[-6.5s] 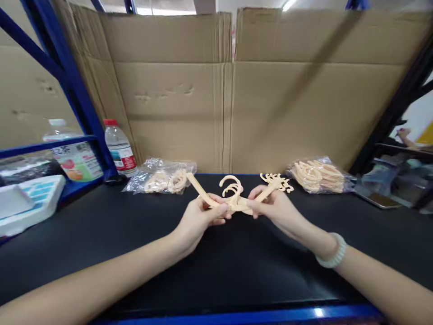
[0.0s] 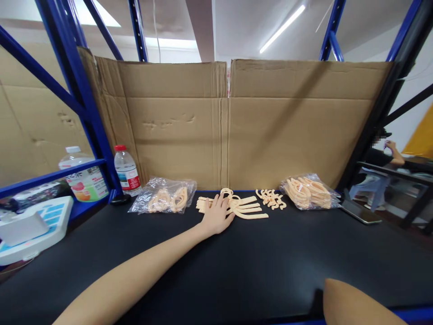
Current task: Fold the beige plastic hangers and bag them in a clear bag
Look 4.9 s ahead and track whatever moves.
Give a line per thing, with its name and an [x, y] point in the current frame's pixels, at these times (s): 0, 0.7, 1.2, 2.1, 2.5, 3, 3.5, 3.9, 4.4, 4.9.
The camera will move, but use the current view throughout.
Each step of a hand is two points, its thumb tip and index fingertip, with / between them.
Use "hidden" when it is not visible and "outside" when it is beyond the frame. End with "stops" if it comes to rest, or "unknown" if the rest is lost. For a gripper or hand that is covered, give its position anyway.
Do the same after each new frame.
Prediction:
small beige hanger end piece: hidden hidden hidden hidden [277, 192] [276, 196] [265, 205] stops
left hand: [233, 212]/[229, 199] [229, 235]/[233, 216] [221, 227]/[223, 216] [217, 219]/[224, 214] [217, 219]/[226, 212] [214, 213]/[222, 207] [210, 212]/[218, 211] stops

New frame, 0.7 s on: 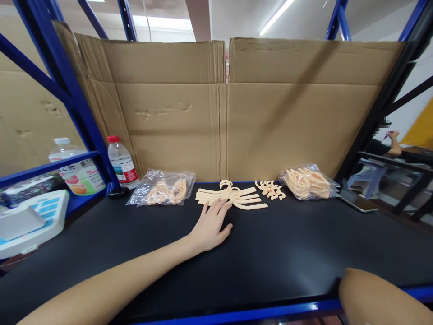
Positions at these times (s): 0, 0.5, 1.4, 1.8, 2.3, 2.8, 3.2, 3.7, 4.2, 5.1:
beige plastic folding hanger: [232, 200] [232, 200] [233, 204] [233, 205] [228, 193] [225, 195] [226, 197] [226, 198] [225, 198] [220, 184]
small beige hanger end piece: hidden hidden hidden [277, 183] [276, 187] [265, 196] [265, 195] [265, 195] [266, 195] [273, 187]
left hand: [229, 226]/[233, 207] [220, 218]/[223, 207] [217, 210]/[224, 206] [217, 210]/[225, 204] [213, 205]/[222, 199] [210, 204]/[217, 203] [210, 204]/[217, 203] [212, 205]/[218, 204] [212, 205]/[218, 205] [210, 198]/[216, 192]

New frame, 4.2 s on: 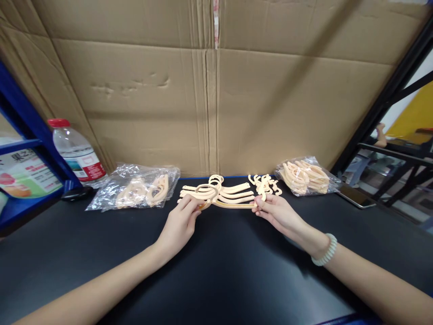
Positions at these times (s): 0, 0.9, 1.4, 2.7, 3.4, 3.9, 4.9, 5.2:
beige plastic folding hanger: [214, 200] [207, 183] [220, 210] [220, 226] [218, 226] [218, 227] [214, 224] [214, 224]
small beige hanger end piece: [262, 196] [271, 186] [281, 214] [281, 225] [282, 225] [282, 226] [276, 224] [277, 223]
left hand: [197, 209]/[205, 208] [194, 201]/[202, 193] [201, 226]/[212, 216] [200, 239]/[204, 237] [188, 213]/[192, 210] [179, 230]/[188, 226] [185, 216]/[189, 213] [185, 215]/[191, 211]
right hand: [254, 199]/[256, 204] [268, 186]/[263, 185] [282, 216]/[279, 211] [283, 231]/[285, 221] [269, 214]/[283, 215] [281, 230]/[278, 219] [275, 225]/[280, 221] [268, 206]/[270, 207]

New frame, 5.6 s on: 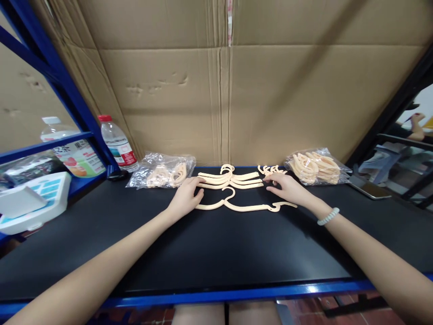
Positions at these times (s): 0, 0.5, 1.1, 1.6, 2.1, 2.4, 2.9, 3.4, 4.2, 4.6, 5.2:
beige plastic folding hanger: [229, 184] [229, 185] [230, 175] [229, 178] stops
small beige hanger end piece: hidden hidden hidden hidden hidden [276, 174] [280, 168] [281, 163] [275, 174] [277, 168] [271, 172]
left hand: [200, 190]/[206, 183] [198, 187]/[203, 186] [203, 189]/[208, 187] [203, 193]/[207, 193] [204, 193]/[208, 193] [203, 192]/[207, 191] stops
right hand: [268, 187]/[262, 183] [262, 186]/[260, 187] [267, 182]/[269, 184] [276, 175]/[274, 175] [272, 180]/[268, 181] [275, 174]/[272, 175] [282, 163]/[280, 166] [269, 176]/[270, 175] [267, 183]/[273, 183] [267, 181]/[270, 181] [264, 183]/[269, 184]

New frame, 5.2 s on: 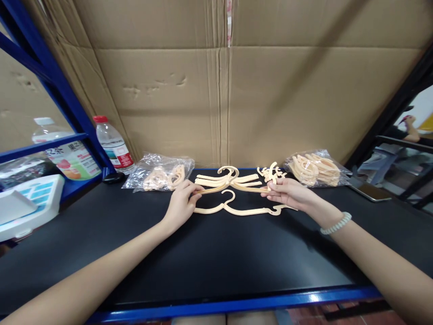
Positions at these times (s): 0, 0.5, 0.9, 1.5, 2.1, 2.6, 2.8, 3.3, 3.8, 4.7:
beige plastic folding hanger: [224, 205] [224, 205] [224, 205] [224, 205] [224, 205] [224, 205] [226, 212] [233, 205] stops
beige plastic folding hanger: [229, 183] [229, 181] [226, 180] [219, 197] [225, 205] [226, 206] [226, 206] [232, 201] stops
small beige hanger end piece: [272, 174] [278, 172] [276, 172] [282, 190] [283, 207] [283, 206] [275, 207] [277, 201] [277, 199] [283, 198]
left hand: [198, 193]/[204, 193] [200, 193]/[205, 194] [203, 198]/[203, 200] [183, 206]/[185, 210] [192, 214]/[189, 218] [194, 216]/[198, 212] [197, 216]/[202, 213] [206, 206]/[212, 205] [205, 205]/[212, 198] [203, 200]/[209, 198]
right hand: [265, 186]/[270, 187] [264, 185]/[271, 184] [266, 180]/[270, 181] [281, 183]/[279, 182] [284, 211]/[284, 208] [272, 201]/[270, 197] [263, 220]/[260, 210] [264, 211]/[264, 206] [265, 203]/[264, 201] [285, 180]/[279, 182]

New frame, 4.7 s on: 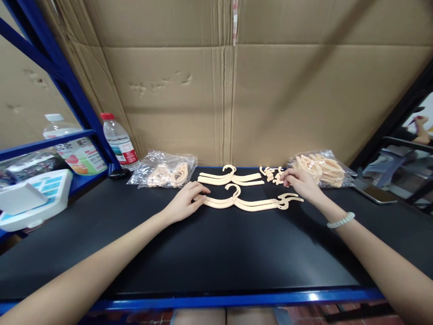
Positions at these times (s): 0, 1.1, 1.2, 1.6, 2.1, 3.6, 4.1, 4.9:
left hand: [206, 197]/[211, 195] [199, 186]/[200, 187] [198, 185]/[198, 186] [202, 191]/[205, 192] [204, 195]/[208, 196] [204, 188]/[206, 190] stops
right hand: [287, 180]/[281, 182] [281, 182]/[276, 183] [278, 182]/[273, 182] [265, 185]/[257, 182] [261, 182]/[259, 185] [280, 180]/[276, 179] [275, 179]/[273, 180] [280, 167]/[275, 168]

